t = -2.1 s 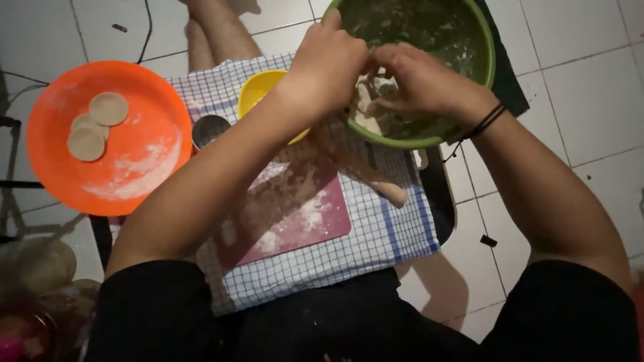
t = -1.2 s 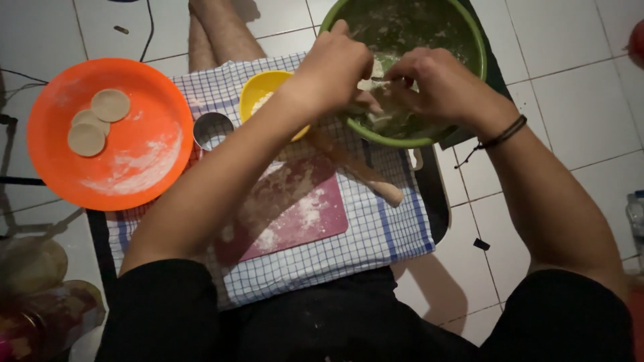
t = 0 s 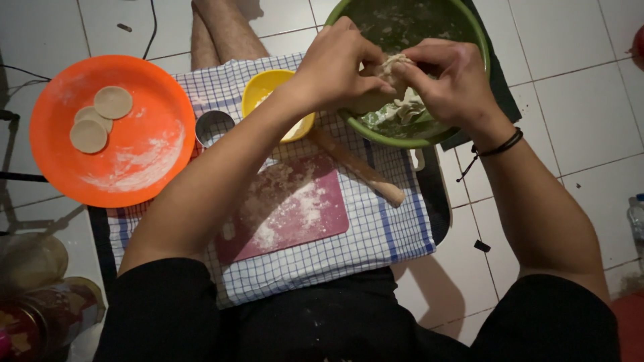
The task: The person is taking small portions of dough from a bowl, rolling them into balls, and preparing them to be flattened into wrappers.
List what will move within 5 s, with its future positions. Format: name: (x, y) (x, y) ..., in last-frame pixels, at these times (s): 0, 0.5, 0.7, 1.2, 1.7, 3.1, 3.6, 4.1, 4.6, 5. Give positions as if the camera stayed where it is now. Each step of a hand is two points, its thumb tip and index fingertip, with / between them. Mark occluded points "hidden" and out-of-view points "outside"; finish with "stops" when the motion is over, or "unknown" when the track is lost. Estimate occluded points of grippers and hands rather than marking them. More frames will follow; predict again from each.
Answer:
small piece of dough: (396, 64) (389, 77) (392, 72) (400, 65) (406, 56) (404, 64) (401, 68) (402, 70) (416, 58) (415, 52)
left hand: (387, 88)/(371, 82) (388, 90)/(364, 84) (383, 87)/(357, 84) (391, 87)/(368, 85) (393, 89)/(375, 79) (386, 85)/(364, 81) (380, 83)/(363, 83) (392, 93)/(377, 83) (383, 88)/(370, 88) (374, 91)/(368, 83)
right hand: (397, 72)/(395, 64) (386, 89)/(387, 74) (395, 79)/(394, 69) (397, 69)/(394, 64) (404, 59)/(400, 61) (400, 85)/(403, 58) (401, 90)/(399, 61) (397, 91)/(395, 65) (409, 77)/(406, 56) (408, 88)/(406, 45)

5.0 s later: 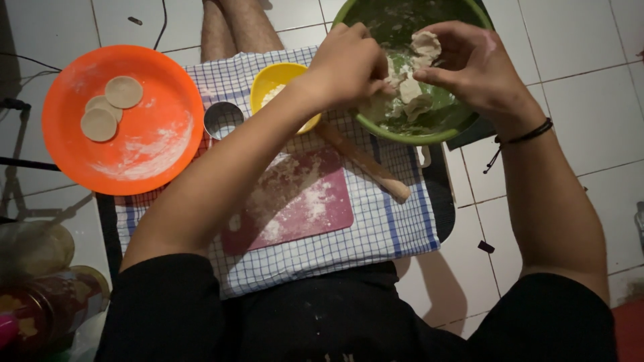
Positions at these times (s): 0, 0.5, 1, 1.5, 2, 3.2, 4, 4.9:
small piece of dough: (426, 46) (411, 63) (424, 48) (431, 48) (421, 57) (436, 44) (418, 56) (412, 60)
left hand: (382, 86)/(376, 78) (405, 59)/(401, 52) (413, 53)/(408, 49) (421, 57)/(415, 59) (428, 69)/(416, 73) (420, 55)/(416, 45) (415, 56)/(413, 45) (413, 59)/(414, 32)
right hand: (417, 83)/(417, 39) (407, 93)/(403, 57) (419, 70)/(420, 32) (423, 67)/(424, 38) (417, 71)/(420, 46) (431, 53)/(424, 33) (418, 75)/(413, 64) (415, 81)/(414, 35)

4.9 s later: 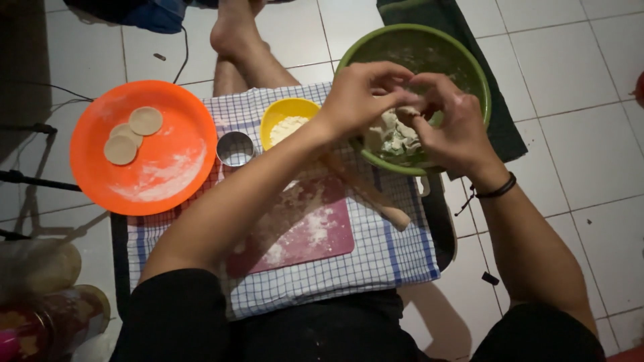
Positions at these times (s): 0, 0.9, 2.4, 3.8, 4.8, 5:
small piece of dough: (411, 101) (406, 95) (399, 86) (388, 83) stops
left hand: (411, 100)/(412, 77) (408, 97)/(412, 84) (410, 88)/(404, 86) (386, 79)/(386, 77) stops
right hand: (414, 118)/(411, 79) (408, 112)/(432, 55) (410, 148)/(418, 146) (383, 105)/(388, 105) (385, 100)/(388, 97) (389, 97)/(395, 94)

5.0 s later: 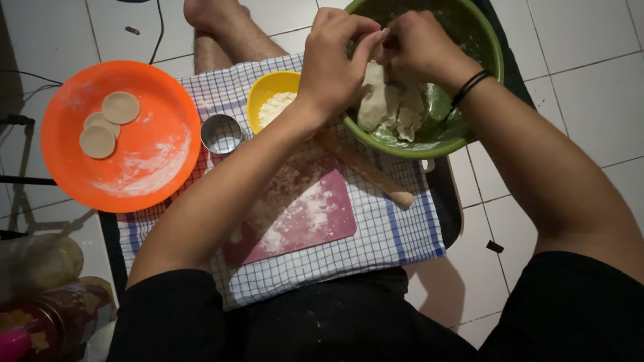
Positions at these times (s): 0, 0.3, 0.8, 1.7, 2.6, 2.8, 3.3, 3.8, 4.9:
left hand: (376, 36)/(377, 35) (378, 35)/(377, 35) (375, 36)/(376, 33) (386, 46)/(376, 9) (387, 63)/(383, 31) (387, 64)/(383, 33) (389, 61)/(382, 32) (389, 60)/(385, 30) (386, 55)/(384, 25)
right hand: (385, 56)/(391, 54) (388, 53)/(386, 40) (381, 53)/(385, 55) (392, 23)/(391, 15) (382, 42)/(381, 44) (386, 44)/(380, 46) (389, 42)/(383, 42) (393, 32)/(397, 11) (399, 79)/(411, 73)

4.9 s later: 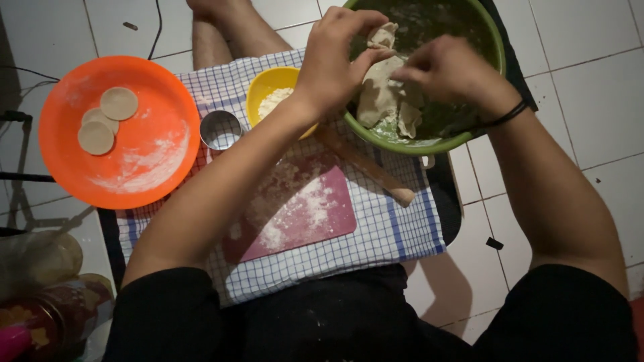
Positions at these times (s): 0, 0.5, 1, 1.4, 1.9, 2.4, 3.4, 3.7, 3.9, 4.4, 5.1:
small piece of dough: (382, 36) (383, 39) (385, 38) (385, 39) (386, 42) (386, 43) (272, 160) (278, 168) (277, 167) (278, 172) (271, 168)
left hand: (385, 53)/(383, 23) (387, 53)/(384, 26) (389, 52)/(385, 26) (388, 51)/(386, 26) (391, 54)/(387, 29) (394, 59)/(390, 31) (278, 176)/(269, 147) (285, 185)/(276, 155) (284, 186)/(278, 157) (280, 190)/(275, 158) (274, 187)/(266, 161)
right hand: (397, 78)/(409, 72) (408, 109)/(400, 85) (405, 98)/(406, 88) (407, 92)/(403, 88) (416, 101)/(406, 97) (424, 72)/(423, 53) (293, 158)/(298, 164) (290, 164)/(295, 167) (288, 166)/(289, 164) (295, 169)/(302, 168) (290, 154)/(283, 154)

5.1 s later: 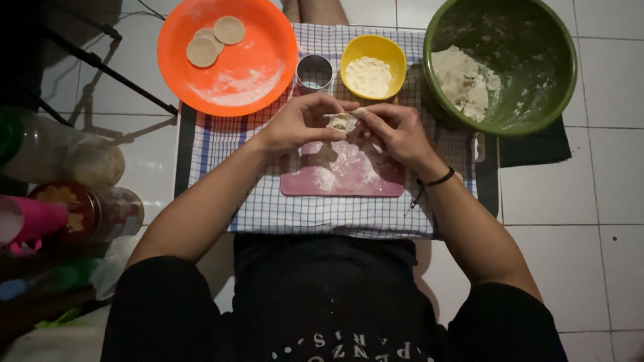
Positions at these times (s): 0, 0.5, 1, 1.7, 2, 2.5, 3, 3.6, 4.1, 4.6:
left hand: (342, 140)/(343, 113) (342, 139)/(342, 109) (346, 142)/(353, 105) (344, 146)/(354, 115) (346, 146)/(351, 117) (345, 145)/(351, 118) (346, 144)/(350, 116) (347, 144)/(350, 115) (344, 137)/(346, 110) (346, 144)/(349, 119)
right hand: (364, 116)/(357, 114) (353, 125)/(358, 123) (361, 117)/(358, 114) (359, 124)/(362, 99) (360, 115)/(365, 109) (366, 115)/(364, 104) (363, 117)/(364, 108) (358, 123)/(354, 117) (348, 126)/(350, 121) (342, 131)/(347, 125)

